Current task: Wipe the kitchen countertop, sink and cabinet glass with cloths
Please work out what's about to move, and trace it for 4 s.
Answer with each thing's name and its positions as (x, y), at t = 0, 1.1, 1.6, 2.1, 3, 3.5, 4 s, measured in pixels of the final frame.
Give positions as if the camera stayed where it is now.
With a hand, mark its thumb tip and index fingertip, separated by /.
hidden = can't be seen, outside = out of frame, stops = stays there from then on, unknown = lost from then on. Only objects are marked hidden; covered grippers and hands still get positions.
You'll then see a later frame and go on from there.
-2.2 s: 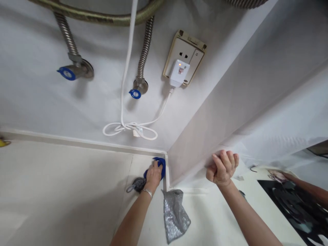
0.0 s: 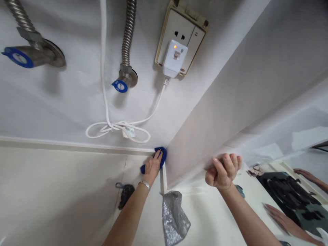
blue cloth: (158, 159) (156, 158) (156, 159) (156, 165) (152, 166) (152, 204) outside
left hand: (154, 162)/(161, 154) (156, 156)/(161, 151) (155, 159)/(161, 153) (154, 167)/(161, 159) (153, 163)/(155, 163) (152, 200)/(154, 200) outside
right hand: (209, 169)/(207, 161) (236, 176)/(240, 163) (219, 169)/(238, 161) (219, 171)/(237, 163) (213, 168)/(232, 160) (201, 200)/(197, 183) outside

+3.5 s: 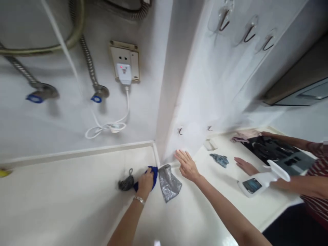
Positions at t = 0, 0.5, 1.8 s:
blue cloth: (150, 178) (160, 241) (198, 210)
left hand: (149, 175)/(152, 176) (159, 235)/(166, 223) (167, 172)/(164, 171)
right hand: (182, 164)/(176, 153) (175, 230)/(167, 220) (202, 219)/(200, 206)

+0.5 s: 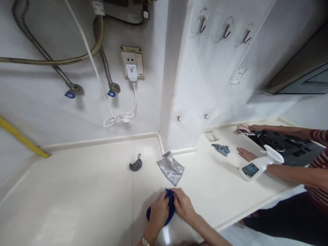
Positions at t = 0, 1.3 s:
blue cloth: (164, 207) (197, 187)
left hand: (163, 204)/(169, 197) (170, 157)/(168, 156)
right hand: (176, 199)/(170, 192) (200, 195)/(199, 184)

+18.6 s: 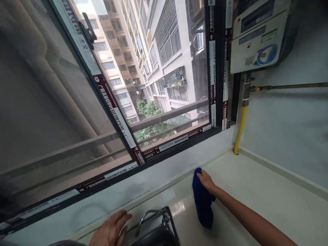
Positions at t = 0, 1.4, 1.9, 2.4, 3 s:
blue cloth: (203, 198) (145, 137) (146, 138) (190, 118) (205, 121)
left hand: (122, 227)/(131, 217) (135, 140)/(122, 129) (137, 140)/(124, 129) stops
right hand: (198, 171)/(197, 171) (142, 141)/(138, 137) (149, 145)/(142, 144) (186, 121)/(187, 115) (200, 119)/(203, 116)

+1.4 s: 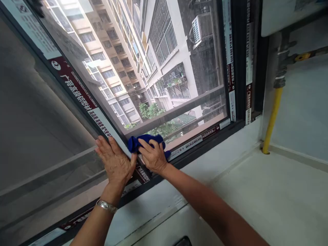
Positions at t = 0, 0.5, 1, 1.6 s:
blue cloth: (148, 144) (150, 145) (204, 113) (224, 114)
right hand: (144, 150)/(139, 145) (155, 153)/(145, 153) (199, 117)/(199, 109) (217, 112)/(221, 107)

